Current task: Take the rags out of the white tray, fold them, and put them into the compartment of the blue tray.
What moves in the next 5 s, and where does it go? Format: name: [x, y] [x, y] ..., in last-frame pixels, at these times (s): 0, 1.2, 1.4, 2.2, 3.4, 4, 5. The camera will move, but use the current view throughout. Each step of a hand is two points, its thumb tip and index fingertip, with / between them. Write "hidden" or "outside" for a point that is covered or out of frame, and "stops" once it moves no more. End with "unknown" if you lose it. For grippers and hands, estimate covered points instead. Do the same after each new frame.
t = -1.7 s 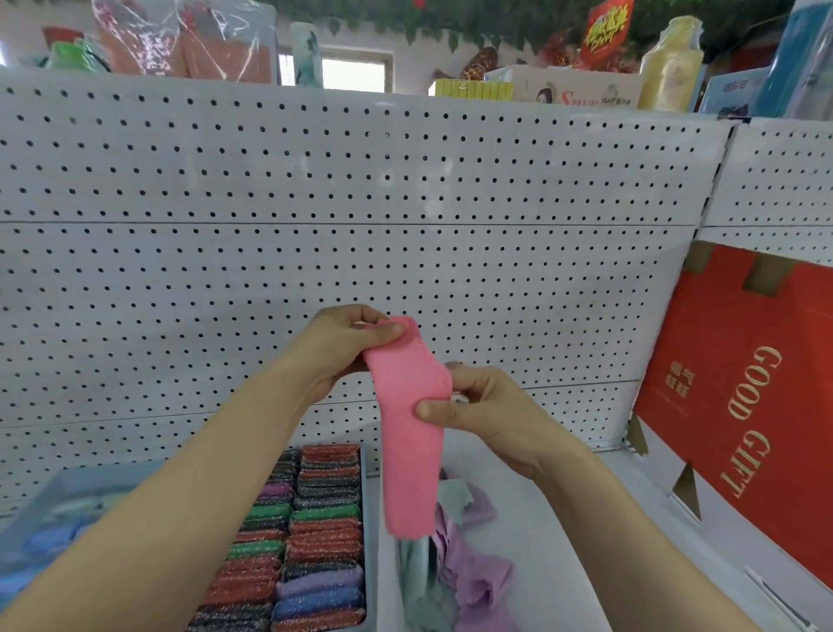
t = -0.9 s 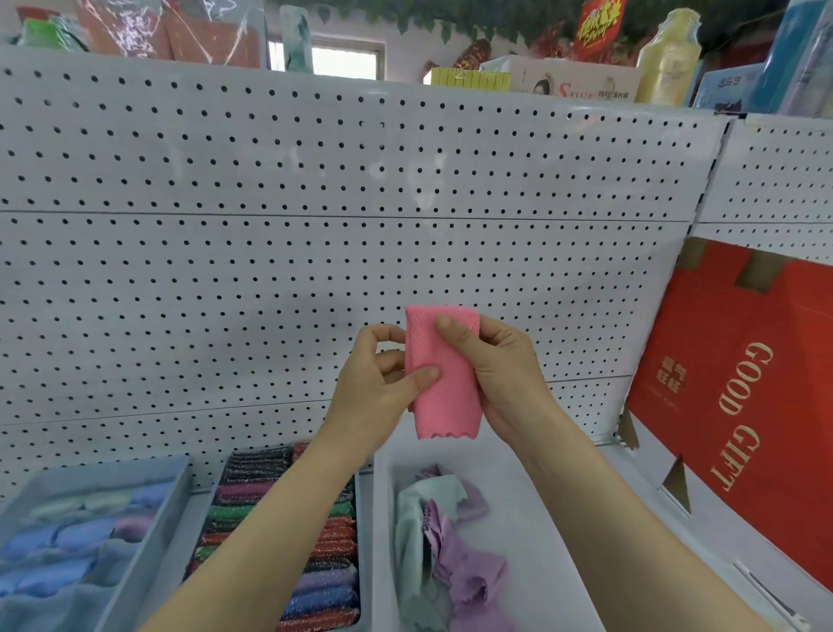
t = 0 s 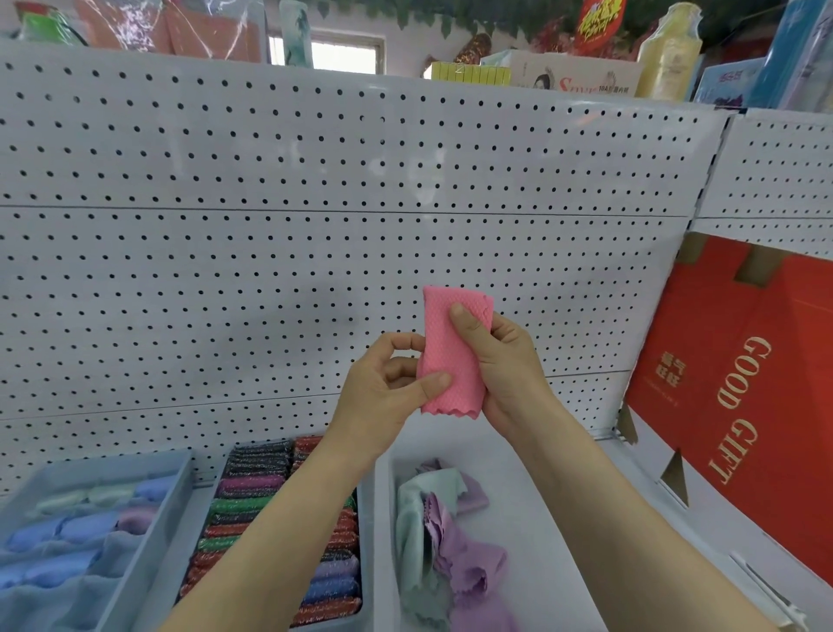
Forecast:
bright pink rag: [454, 352] [446, 376] [457, 386] [405, 384] [110, 549] [117, 556] [127, 556]
left hand: [446, 376]/[430, 352] [437, 392]/[431, 358] [446, 386]/[439, 374] [391, 364]/[387, 362] outside outside [288, 464]/[293, 449]
right hand: [452, 310]/[445, 324] [451, 397]/[447, 356] [461, 383]/[456, 368] [412, 373]/[391, 362] [117, 549]/[128, 522] [133, 547]/[135, 542] [312, 413]/[311, 403]

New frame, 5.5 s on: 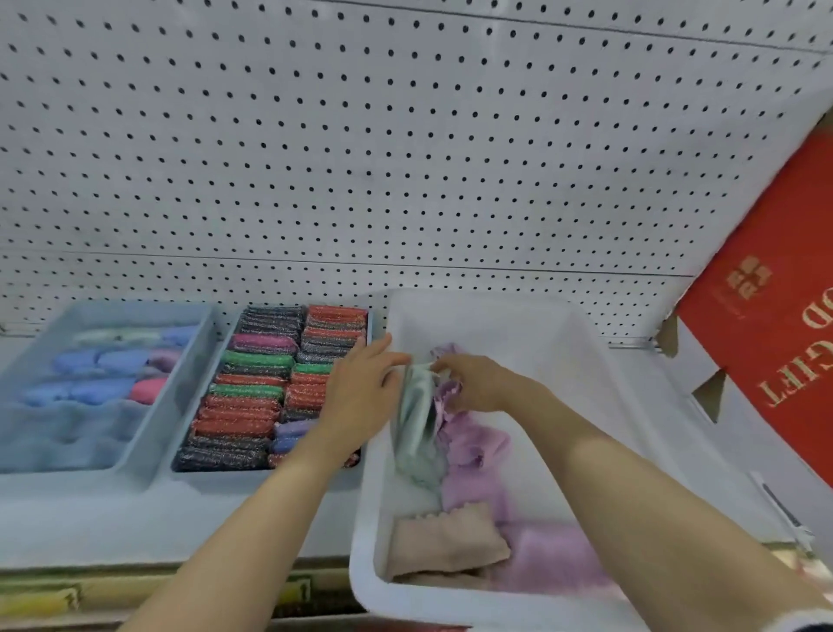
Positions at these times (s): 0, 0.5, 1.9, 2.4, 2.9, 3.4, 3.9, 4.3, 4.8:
lilac rag: [471, 450] [468, 408] [417, 261] [404, 266] [394, 213] [374, 266] [392, 283] [374, 245] [368, 269]
left hand: [396, 368]/[411, 355] [479, 352]/[449, 297] [372, 177]/[381, 176] [376, 90]/[384, 88] [375, 129]/[369, 135] [396, 140]/[397, 148] [409, 154]/[411, 156] [364, 129]/[362, 127] [345, 134]/[351, 131]
right hand: [455, 401]/[440, 376] [475, 332]/[468, 329] [474, 176]/[470, 180] [469, 97]/[457, 100] [430, 135]/[436, 141] [381, 158]/[394, 155] [420, 176]/[431, 167] [378, 330]/[376, 313] [365, 246]/[350, 253]

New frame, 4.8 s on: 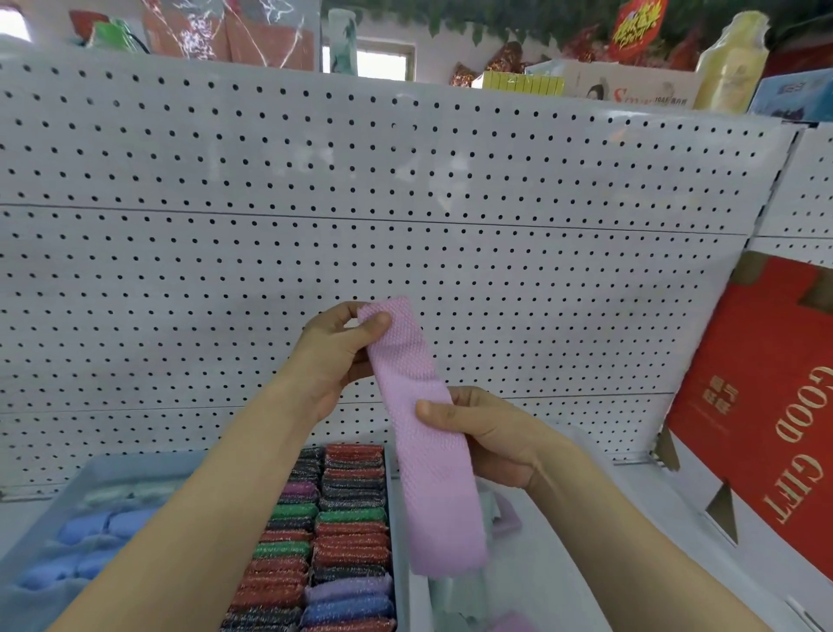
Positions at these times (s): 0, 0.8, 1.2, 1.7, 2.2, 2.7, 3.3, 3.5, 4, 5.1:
lilac rag: [424, 437] [459, 369] [481, 381] [499, 401] [460, 431] [162, 430] outside outside outside outside
left hand: [387, 317]/[389, 312] [452, 390]/[449, 382] [458, 392]/[447, 385] [470, 414]/[461, 370] [419, 391]/[414, 384] [203, 420]/[201, 412] outside/[2, 575] outside/[2, 575] outside/[5, 572] [448, 537]/[451, 529]
right hand: [415, 413]/[400, 417] [449, 315]/[449, 322] [474, 329]/[462, 333] [487, 412]/[479, 372] [446, 389]/[438, 392] [228, 413]/[232, 396] [7, 610]/[26, 586] [14, 617]/[28, 596] outside/[34, 609] outside/[512, 617]

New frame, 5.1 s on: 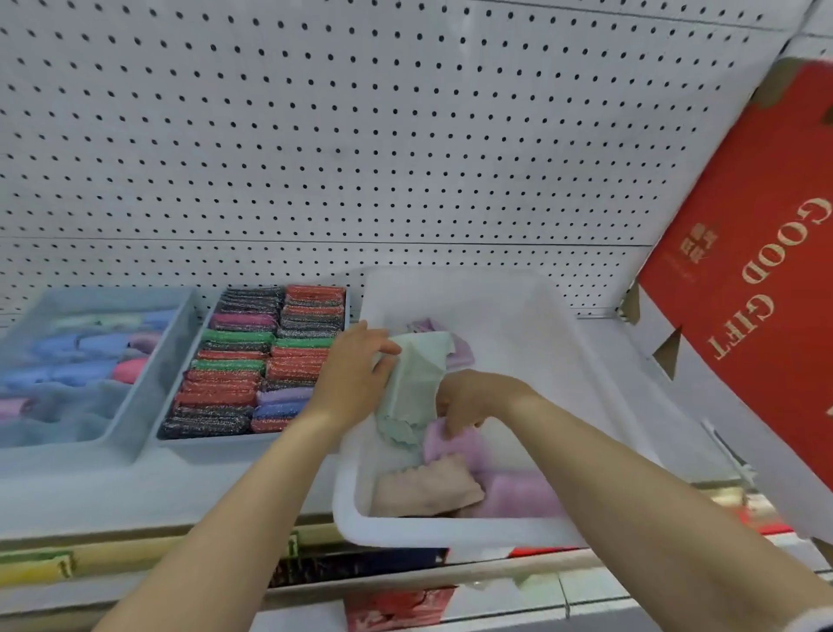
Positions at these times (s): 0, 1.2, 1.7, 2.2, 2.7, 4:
lilac rag: [492, 480] [402, 174] [378, 170] [365, 183] [366, 184] [385, 161]
left hand: [391, 357]/[397, 353] [354, 89]/[357, 87] outside outside/[377, 39] [373, 34]/[358, 32] [345, 119]/[382, 163]
right hand: [449, 435]/[451, 426] [472, 94]/[471, 88] outside/[430, 2] [381, 39]/[359, 30] [346, 225]/[348, 213] [368, 80]/[376, 106]

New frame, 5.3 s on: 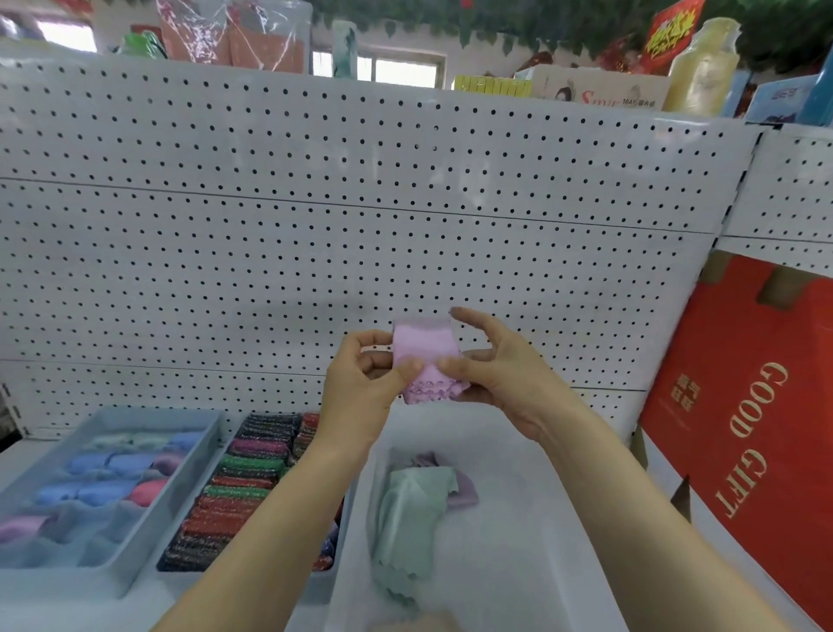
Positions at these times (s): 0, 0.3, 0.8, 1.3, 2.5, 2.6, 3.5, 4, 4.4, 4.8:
lilac rag: [428, 360] [411, 356] [283, 348] [81, 349] [48, 486] [53, 507] [65, 524] [75, 525] stops
beige rag: [423, 623] [423, 623] [423, 623] [423, 623] [423, 623] [423, 623] [423, 623] [423, 623] [423, 623] outside
left hand: [417, 361]/[397, 338] [400, 368]/[398, 332] [269, 326]/[264, 319] [81, 334]/[68, 320] [24, 471]/[28, 454] [18, 493]/[21, 484] [17, 489]/[22, 479] [183, 435]/[192, 421] [391, 485]/[398, 479] [391, 486]/[396, 478]
right hand: [439, 364]/[449, 316] [422, 371]/[418, 333] [297, 327]/[298, 326] [92, 341]/[101, 327] [36, 495]/[72, 502] [44, 516]/[70, 521] [65, 517]/[75, 525] [246, 396]/[249, 393] [415, 613]/[420, 596] outside/[461, 619]

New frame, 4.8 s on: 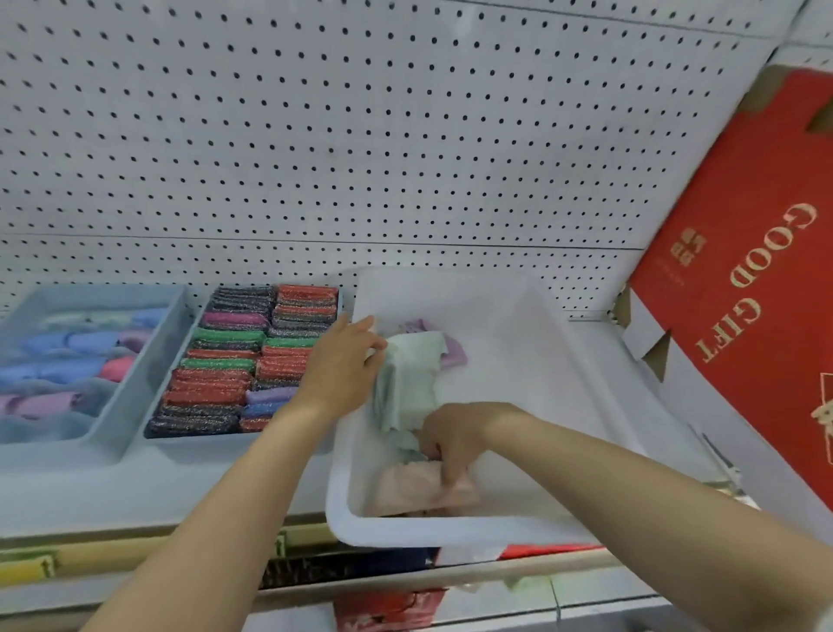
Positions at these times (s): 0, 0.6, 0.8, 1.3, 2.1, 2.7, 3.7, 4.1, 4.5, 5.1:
beige rag: [427, 487] [423, 296] [411, 259] [369, 273] [381, 167] [372, 195] [388, 212] [256, 183] [47, 224] [68, 377]
left hand: [381, 352]/[386, 344] [442, 245]/[429, 232] [415, 200]/[406, 201] [343, 159]/[358, 166] [376, 186]/[384, 210] [367, 187]/[336, 161] [372, 193]/[371, 178] [241, 168]/[253, 166] [50, 226]/[36, 199] outside
right hand: [448, 478]/[455, 459] [449, 223]/[458, 192] [416, 255]/[414, 249] [370, 262]/[362, 267] [379, 113]/[381, 134] [387, 205]/[396, 162] [403, 207]/[393, 186] [301, 195]/[273, 164] [79, 225]/[93, 208] [80, 379]/[84, 364]

